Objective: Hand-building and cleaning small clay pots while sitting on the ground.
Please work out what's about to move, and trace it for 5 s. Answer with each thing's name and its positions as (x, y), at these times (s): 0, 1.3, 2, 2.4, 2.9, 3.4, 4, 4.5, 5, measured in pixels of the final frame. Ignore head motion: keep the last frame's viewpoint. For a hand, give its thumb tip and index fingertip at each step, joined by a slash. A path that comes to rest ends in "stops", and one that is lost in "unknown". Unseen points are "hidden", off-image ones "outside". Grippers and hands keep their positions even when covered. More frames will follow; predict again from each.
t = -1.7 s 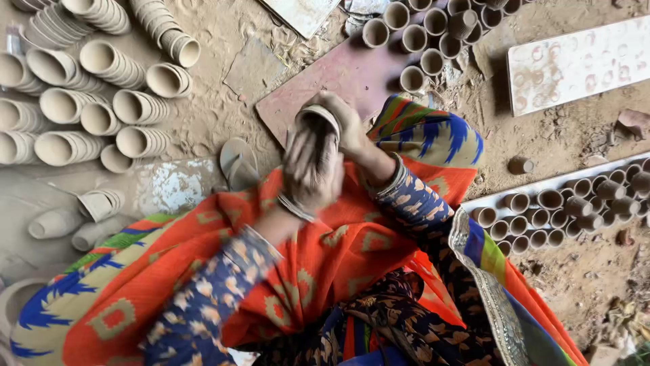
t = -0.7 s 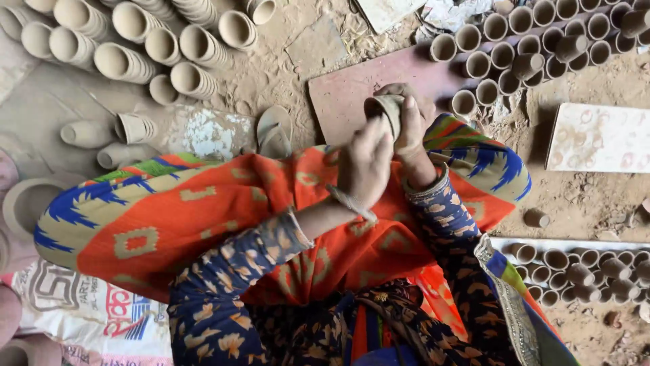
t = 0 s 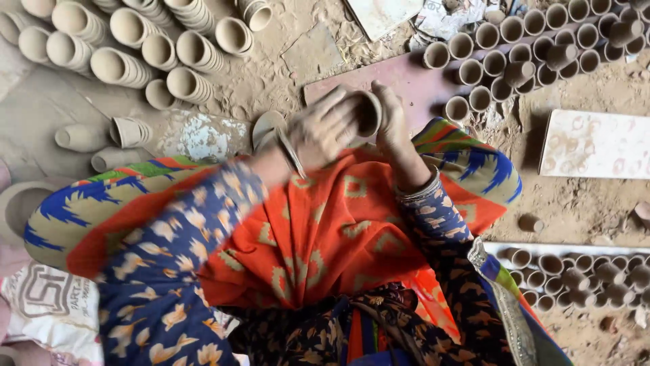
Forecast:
small clay cup: (364, 114) (384, 99) (371, 101) (386, 104) (378, 114) (375, 104) (402, 55) (356, 84) (340, 108)
flat grey scraping shard: (323, 103) (309, 120) (311, 116) (312, 113) (339, 111) (333, 89) (268, 81) (316, 98) (323, 89)
left hand: (350, 131)/(358, 116) (298, 123)/(300, 106) (300, 122)/(305, 103) (306, 125)/(306, 104) (372, 140)/(381, 115) (359, 123)/(373, 101) (265, 73)/(278, 53) (317, 91)/(330, 76) (311, 89)/(322, 73)
right hand: (381, 85)/(360, 95) (402, 83)/(366, 87) (400, 73)/(357, 79) (412, 73)/(371, 91) (395, 86)/(370, 95) (393, 79)/(376, 81) (397, 60)/(414, 33) (356, 95)/(359, 76) (343, 112)/(347, 83)

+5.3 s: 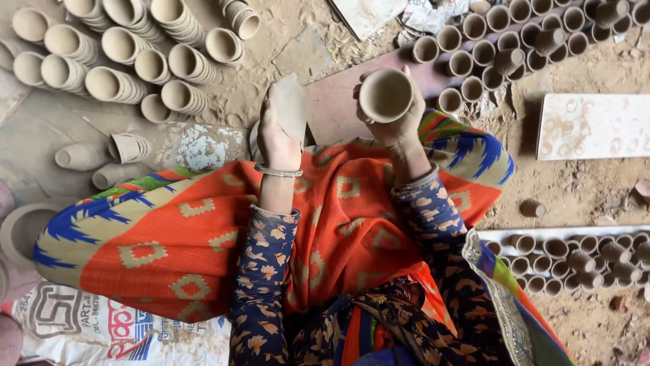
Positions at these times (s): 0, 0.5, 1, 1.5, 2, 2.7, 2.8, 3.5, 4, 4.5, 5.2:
small clay cup: (386, 96) (385, 103) (376, 102) (373, 102) (390, 92) (379, 86) (374, 95) (368, 93) (379, 105) (382, 80) (384, 95)
flat grey scraping shard: (288, 105) (299, 112) (308, 109) (339, 124) (329, 90) (333, 86) (324, 80) (306, 91) (325, 54) (339, 56) (328, 92)
left hand: (268, 100)/(282, 78) (275, 108)/(290, 92) (299, 112)/(299, 87) (375, 137)/(382, 113) (329, 113)/(321, 78) (379, 103)/(373, 63) (370, 89)/(362, 49) (293, 92)/(302, 60) (327, 82)/(328, 31) (382, 94)/(397, 67) (381, 108)/(384, 106)
right hand: (407, 66)/(369, 72) (406, 71)/(367, 83) (400, 73)/(362, 80) (399, 76)/(372, 82) (403, 75)/(374, 72) (391, 81)/(369, 75) (391, 81)/(369, 74) (378, 76)/(349, 79) (404, 69)/(362, 81) (387, 67)/(383, 50) (400, 66)/(384, 80)

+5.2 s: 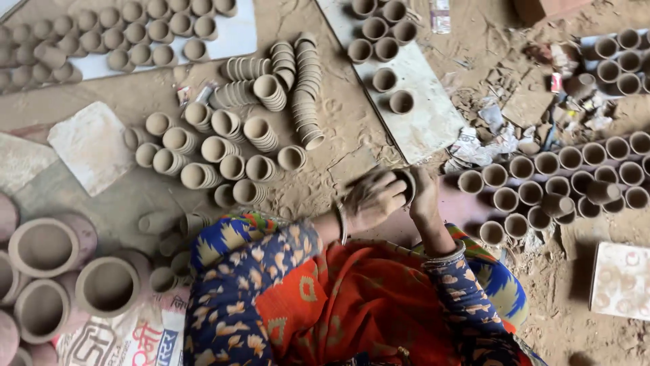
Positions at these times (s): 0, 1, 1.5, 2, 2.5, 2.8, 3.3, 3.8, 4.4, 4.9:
small clay cup: (403, 186) (417, 173) (434, 179) (432, 184) (436, 171) (417, 172) (427, 174) (419, 164) (419, 170) (442, 168)
flat grey scraping shard: (357, 178) (371, 157) (395, 171) (397, 176) (404, 200) (381, 163) (392, 148) (384, 157) (384, 143) (385, 153)
left hand: (399, 195)/(402, 193) (415, 186)/(415, 176) (431, 188)/(428, 187) (429, 197)/(432, 195) (429, 181)/(442, 176) (414, 175)/(421, 179) (415, 178)/(414, 175) (414, 175)/(422, 173) (412, 173)/(407, 167) (430, 176)/(433, 178)
right hand: (417, 166)/(403, 174) (430, 159)/(423, 162) (454, 157)/(434, 159) (453, 167)/(436, 166) (448, 158)/(430, 155) (442, 153)/(416, 158) (438, 155)/(420, 163) (448, 151)/(423, 148) (426, 146)/(408, 154) (449, 152)/(425, 152)

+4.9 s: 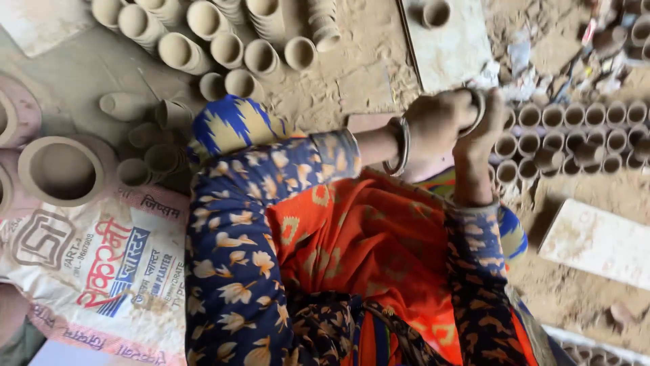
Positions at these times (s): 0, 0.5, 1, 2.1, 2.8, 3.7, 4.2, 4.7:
small clay cup: (471, 112) (452, 115) (470, 96) (474, 83) (466, 64) (444, 64) (439, 70) (450, 80)
flat grey scraping shard: (411, 82) (408, 94) (436, 118) (441, 38) (435, 32) (453, 25) (393, 26) (408, 53)
left hand: (457, 119)/(460, 123) (444, 129)/(441, 126) (458, 110)/(470, 97) (452, 37)/(449, 35) (437, 33)/(446, 28) (429, 49)/(459, 20) (425, 67)/(448, 25) (427, 94)/(454, 53)
right hand: (486, 94)/(456, 90) (471, 92)/(450, 105) (505, 85)/(474, 75) (512, 68)/(462, 59) (509, 63)/(469, 42) (431, 93)/(437, 73) (422, 92)/(426, 87) (427, 89)/(430, 85)

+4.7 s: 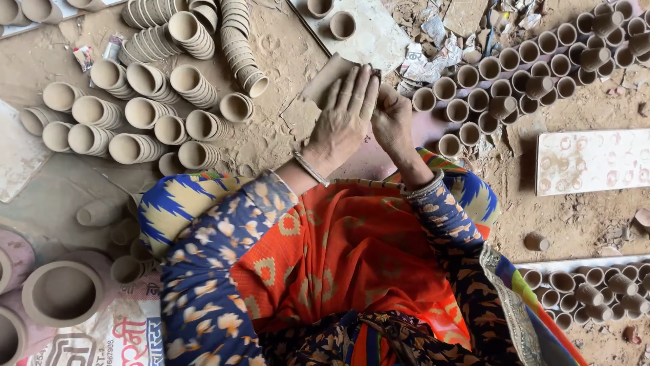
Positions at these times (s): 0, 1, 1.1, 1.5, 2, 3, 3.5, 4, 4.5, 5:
small clay cup: (374, 89) (360, 75) (362, 76) (373, 76) (370, 87) (350, 90) (362, 80) (385, 96) (367, 79) (348, 89)
flat grey scraping shard: (327, 79) (329, 31) (330, 32) (329, 52) (325, 68) (328, 68) (333, 83) (337, 72) (357, 63) (345, 63)
left hand: (359, 107)/(365, 67) (327, 44)/(335, 12) (327, 45)/(334, 11) (363, 93)/(371, 55) (357, 105)/(365, 70) (327, 82)/(341, 52) (334, 66)/(350, 51) (377, 108)/(386, 68) (372, 88)/(376, 51) (335, 74)/(339, 57)
right hand: (358, 103)/(358, 99) (364, 97)/(363, 75) (369, 91)/(365, 68) (366, 97)/(361, 79) (360, 101)/(359, 86) (358, 111)/(356, 91) (360, 111)/(361, 87) (367, 106)/(363, 91) (357, 101)/(362, 78) (342, 105)/(345, 90)

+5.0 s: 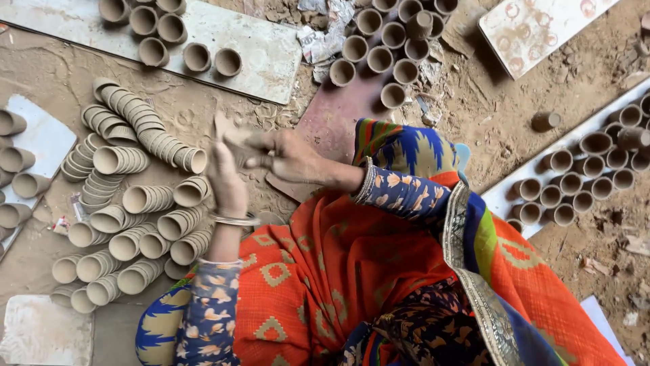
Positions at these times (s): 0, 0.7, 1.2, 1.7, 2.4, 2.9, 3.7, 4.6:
small clay cup: (242, 145) (237, 147) (249, 161) (267, 141) (238, 160) (260, 143) (252, 141) (270, 129)
flat grey scraping shard: (222, 127) (162, 160) (216, 131) (212, 156) (220, 148) (190, 156) (178, 145) (215, 158)
left hand: (219, 146)/(217, 123) (149, 171)/(153, 132) (227, 139)/(218, 111) (247, 153)/(224, 126) (197, 150)/(213, 128) (242, 145)/(217, 113) (182, 167)/(172, 124) (274, 154)/(251, 128)
right hand: (246, 162)/(240, 147) (252, 167)/(242, 152) (254, 173)/(245, 163) (254, 164)/(246, 155) (256, 175)/(240, 157) (264, 160)/(255, 147) (272, 117)/(252, 120) (276, 110)/(266, 117)

